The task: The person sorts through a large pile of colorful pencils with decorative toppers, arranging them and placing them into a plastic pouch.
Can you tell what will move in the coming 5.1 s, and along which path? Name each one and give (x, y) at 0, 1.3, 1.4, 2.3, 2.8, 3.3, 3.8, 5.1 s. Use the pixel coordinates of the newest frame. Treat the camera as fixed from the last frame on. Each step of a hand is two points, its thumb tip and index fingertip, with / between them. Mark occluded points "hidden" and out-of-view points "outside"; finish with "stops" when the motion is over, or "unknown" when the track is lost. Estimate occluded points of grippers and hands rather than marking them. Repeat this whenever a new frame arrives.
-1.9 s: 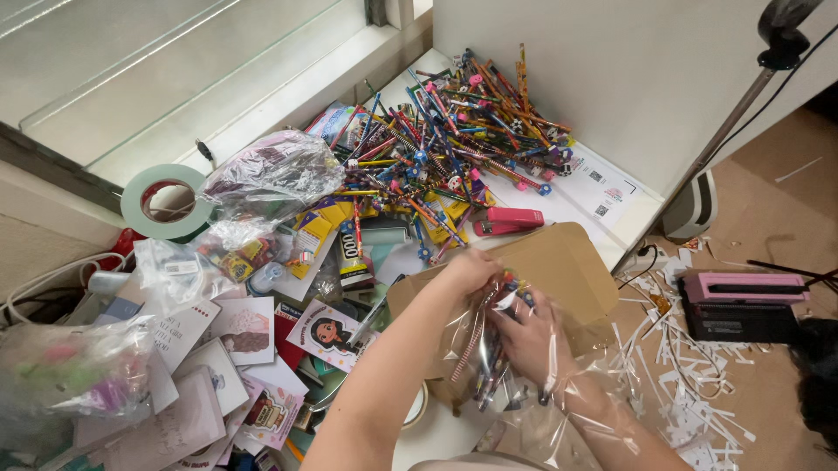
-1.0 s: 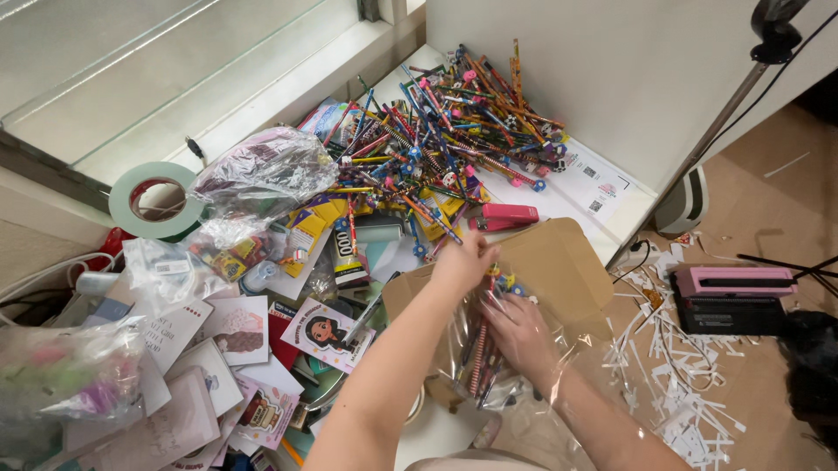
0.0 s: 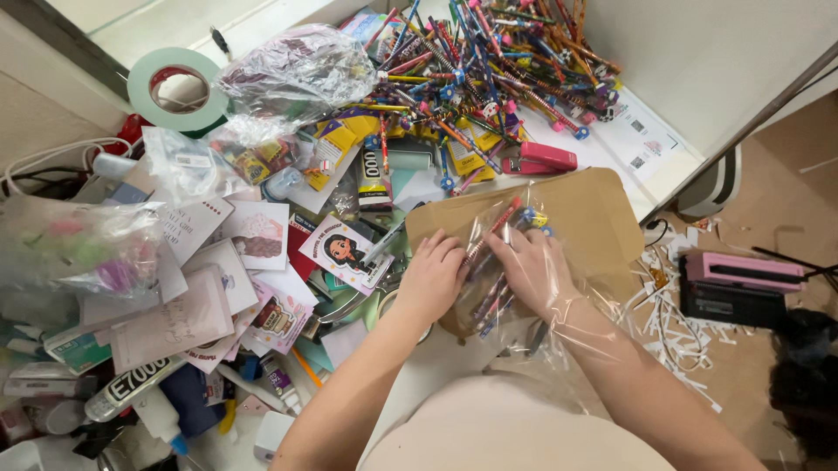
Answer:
clear plastic pouch: (530, 290) (529, 278) (527, 277) (530, 281) (520, 279) (528, 271) stops
bunch of patterned pencils with blue and yellow toppers: (504, 268) (503, 260) (501, 259) (500, 265) (499, 254) (507, 246) (505, 242) (503, 228)
left hand: (468, 268)/(463, 254) (461, 268)/(458, 239) (461, 267)/(455, 244) (452, 242)/(447, 238) (475, 274)/(477, 240) (476, 277)/(482, 240) (495, 299)/(492, 250) (495, 306)/(493, 251)
right hand: (503, 254)/(492, 241) (486, 237)/(494, 227) (486, 235)/(490, 222) (487, 249)/(484, 241) (500, 264)/(498, 239) (523, 245)/(520, 240) (524, 232)/(527, 227) (509, 233)/(517, 238)

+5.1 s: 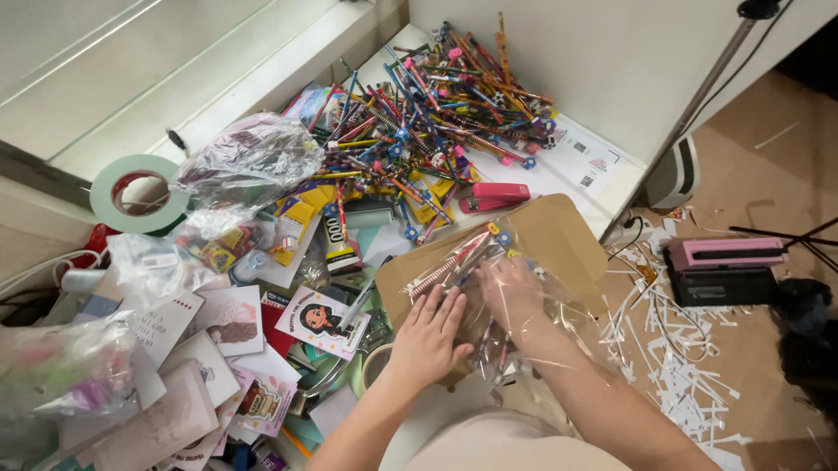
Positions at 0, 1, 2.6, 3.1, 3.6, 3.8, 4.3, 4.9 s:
left hand: (474, 350)/(462, 297) (479, 324)/(460, 274) (514, 397)/(537, 372) (521, 408)/(549, 394) (484, 310)/(470, 270) (482, 317)/(469, 272) (481, 317)/(470, 272) (485, 324)/(478, 277)
right hand: (477, 272)/(487, 275) (488, 296)/(489, 268) (510, 290)/(496, 277) (468, 304)/(476, 266) (495, 301)/(491, 275) (494, 295)/(499, 266) (495, 291)/(500, 269) (493, 300)/(507, 266)

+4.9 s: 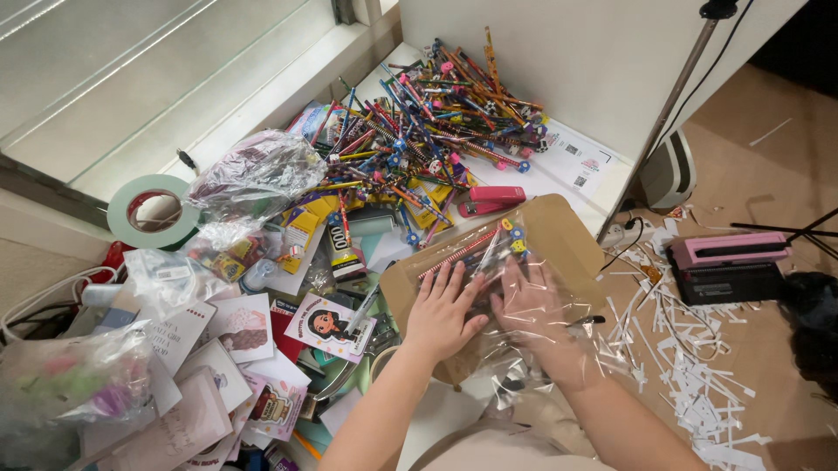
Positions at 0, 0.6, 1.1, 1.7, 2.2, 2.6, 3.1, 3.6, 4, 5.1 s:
clear plastic pouch: (508, 298) (501, 298) (505, 304) (507, 302) (504, 299) (494, 300) (496, 301) (493, 296) (488, 294) (503, 291)
left hand: (488, 321)/(479, 276) (494, 319)/(482, 276) (493, 331)/(490, 285) (493, 338)/(495, 296) (495, 316)/(490, 270) (493, 315)/(457, 262) (491, 318)/(457, 264) (494, 310)/(457, 260) (493, 307)/(457, 258) (495, 306)/(460, 254)
right hand: (496, 300)/(507, 266) (495, 319)/(505, 278) (493, 336)/(504, 290) (500, 331)/(508, 287) unknown

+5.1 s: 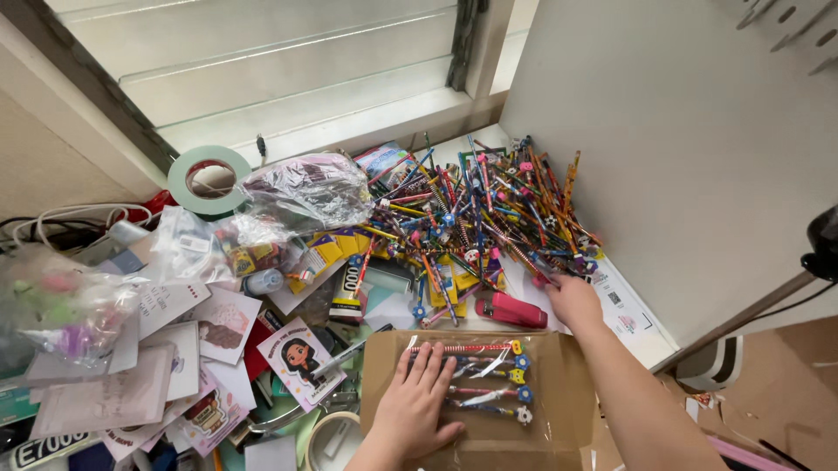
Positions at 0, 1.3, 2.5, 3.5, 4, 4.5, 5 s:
yellow pencil with pink topper: hidden (460, 456) outside outside (422, 426) (386, 374) (382, 363)
red striped pencil with blue flower topper: hidden (524, 446) outside outside (434, 441) (399, 374) (393, 362)
left hand: (464, 429)/(454, 359) (472, 465)/(490, 455) outside outside/(470, 458) (431, 443)/(447, 434) (399, 383)/(411, 378) (395, 378)/(407, 364)
right hand: (548, 284)/(548, 277) outside outside outside (430, 468)/(420, 457) (518, 244)/(516, 242) (554, 222)/(553, 224)

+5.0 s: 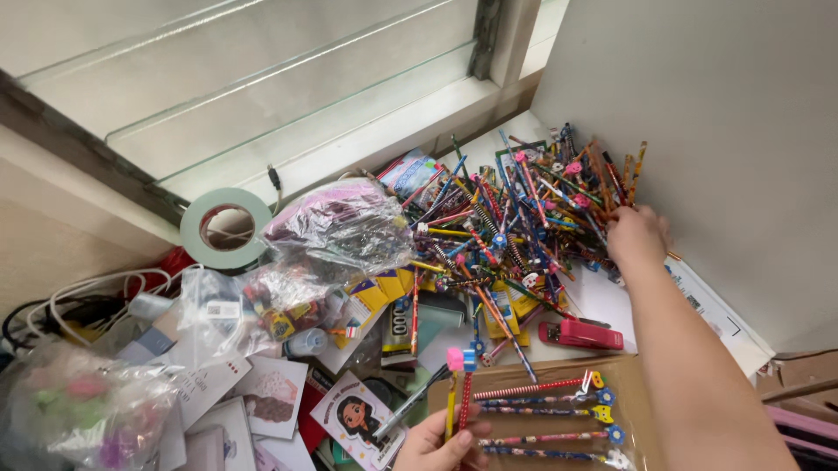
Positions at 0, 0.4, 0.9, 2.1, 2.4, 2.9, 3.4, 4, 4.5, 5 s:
yellow pencil with pink topper: (450, 412) (466, 421) (479, 462) (449, 415) (431, 422) (459, 470) outside outside (460, 449) (465, 457)
red striped pencil with blue flower topper: (463, 409) (481, 413) (490, 454) (459, 415) (440, 422) (468, 468) outside outside (470, 445) (475, 452)
orange pencil with pink topper: hidden (619, 322) (516, 459) (472, 404) (451, 407) (482, 460) outside outside (483, 435) (487, 442)
black patterned pencil with white topper: hidden hidden hidden (490, 246) (513, 253) outside outside outside (491, 450) (497, 457)
left hand: (470, 432)/(477, 409) (490, 432)/(495, 411) (508, 470)/(509, 447) (474, 425)/(475, 404) (455, 429)/(458, 407) outside/(489, 468) outside outside (490, 469)/(489, 447) unknown
right hand: (615, 220)/(613, 220) (606, 324)/(603, 314) (523, 445)/(513, 424) (533, 279)/(544, 273) (552, 287)/(556, 287) (581, 424)/(580, 404) (532, 453)/(534, 429) (534, 409)/(538, 430) (578, 282)/(575, 301) (565, 212)/(560, 223)

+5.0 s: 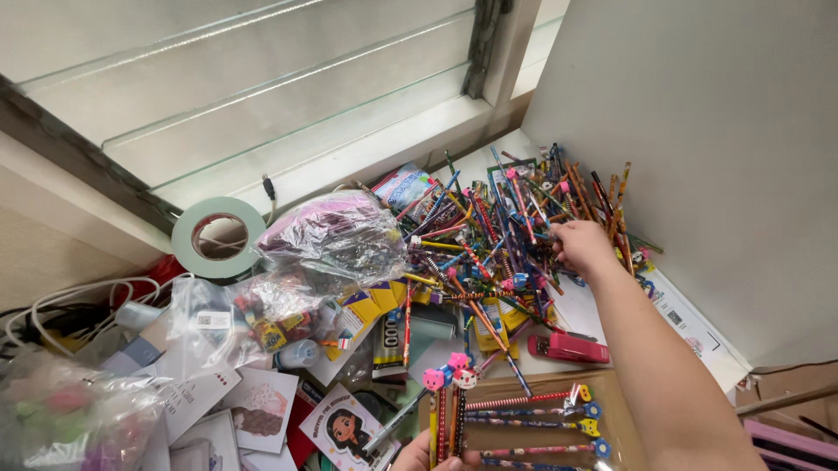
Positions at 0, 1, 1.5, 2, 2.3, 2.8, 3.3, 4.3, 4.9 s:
clear plastic pouch: (540, 432) (540, 432) (540, 432) (540, 432) (540, 432) (540, 432) (540, 432) outside outside
yellow pencil with pink topper: (456, 470) outside outside outside outside outside outside outside outside
red striped pencil with blue flower topper: (466, 465) outside outside outside outside outside outside outside outside
orange pencil with pink topper: (478, 455) (489, 470) outside outside outside outside outside outside outside
black patterned pencil with white topper: (488, 470) outside outside outside outside outside outside outside outside
blue and silver pencil with topper: (550, 238) outside outside outside outside outside outside outside outside
right hand: (555, 228)/(549, 239) outside outside outside outside outside outside outside outside

